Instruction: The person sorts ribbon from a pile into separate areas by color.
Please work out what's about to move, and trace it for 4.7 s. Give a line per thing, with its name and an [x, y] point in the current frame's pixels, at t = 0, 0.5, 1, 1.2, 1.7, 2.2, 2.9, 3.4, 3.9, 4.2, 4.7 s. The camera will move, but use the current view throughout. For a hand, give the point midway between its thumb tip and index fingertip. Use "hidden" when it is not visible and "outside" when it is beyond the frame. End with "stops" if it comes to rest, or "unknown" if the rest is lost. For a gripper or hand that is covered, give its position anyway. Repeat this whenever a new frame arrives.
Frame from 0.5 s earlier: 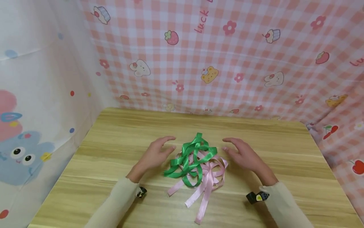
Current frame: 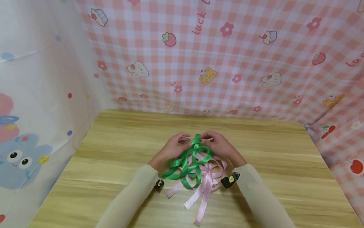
green satin ribbon: [196, 141] [195, 145] [200, 139] [203, 137] [205, 135] [209, 138] [205, 137] [200, 132] [196, 128] [197, 126] [197, 125]
left hand: [189, 138] [192, 140] [189, 139] [186, 138] [170, 136] [150, 137] [130, 129] [133, 125] [136, 123] [139, 121] [140, 121]
right hand: [199, 139] [195, 143] [202, 138] [207, 134] [227, 129] [245, 132] [269, 136] [261, 133] [253, 127] stops

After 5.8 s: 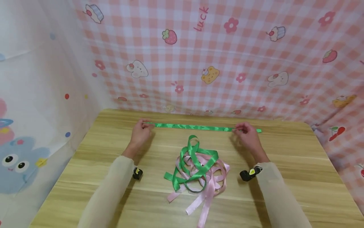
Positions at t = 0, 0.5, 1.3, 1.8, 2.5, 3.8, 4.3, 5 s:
green satin ribbon: [191, 142] [191, 142] [194, 146] [197, 152] [198, 146] [201, 146] [202, 144] [198, 140]
left hand: [153, 122] [184, 134] [189, 143] [186, 146] [157, 141] [119, 137] [120, 135] [129, 131]
right hand: [232, 128] [197, 135] [198, 141] [209, 147] [236, 141] [283, 144] [285, 145] [265, 141]

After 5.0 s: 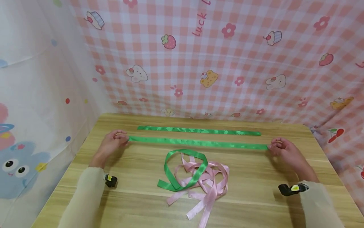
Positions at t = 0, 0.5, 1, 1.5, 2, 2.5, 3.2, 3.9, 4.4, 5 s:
green satin ribbon: [198, 143] [198, 135] stops
green satin ribbon: [188, 152] [188, 152] [188, 152] [188, 152] [188, 152] [188, 152] [188, 152] [181, 154] [185, 156] [188, 162]
left hand: [129, 134] [134, 128] [136, 128] [137, 127] [136, 127] [138, 129] [176, 147] [181, 150] stops
right hand: [264, 143] [262, 136] [262, 135] [262, 133] [262, 132] [257, 132] [190, 147] [181, 151] [187, 154] [189, 155]

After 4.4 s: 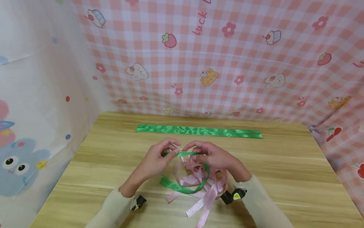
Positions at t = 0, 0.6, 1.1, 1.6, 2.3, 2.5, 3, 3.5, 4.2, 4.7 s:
green satin ribbon: [185, 154] [188, 160] [198, 157] [204, 151] [204, 150] [202, 147] [200, 149] [197, 142] [197, 137] [197, 137]
left hand: [180, 147] [181, 149] [164, 149] [145, 144] [131, 139] [129, 137] [131, 137] [132, 133] [133, 130] [134, 130]
right hand: [187, 152] [189, 153] [211, 153] [245, 145] [270, 145] [273, 144] [267, 148] [261, 141] [256, 135] [258, 135]

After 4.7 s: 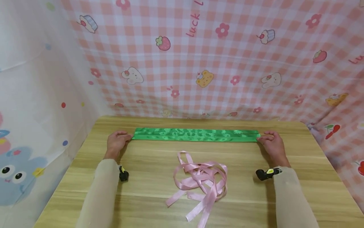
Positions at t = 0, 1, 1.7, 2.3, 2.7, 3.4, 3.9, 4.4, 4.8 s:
pink satin ribbon: [188, 156] [188, 156] [188, 156] [186, 154] [190, 154] [197, 149] [200, 150] stops
left hand: [132, 133] [132, 133] [171, 143] [182, 153] [187, 150] [176, 145] [154, 146] [137, 144] [126, 142]
right hand: [256, 135] [257, 135] [220, 139] [189, 153] [188, 151] [203, 147] [227, 145] [252, 142] [265, 144]

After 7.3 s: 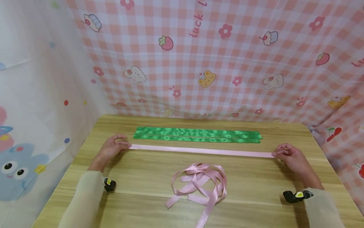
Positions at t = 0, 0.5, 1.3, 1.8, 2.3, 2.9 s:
left hand: [131, 140] [131, 141] [131, 142] [131, 142] [135, 142] [188, 158]
right hand: [269, 150] [268, 150] [267, 150] [267, 150] [259, 146] [209, 155]

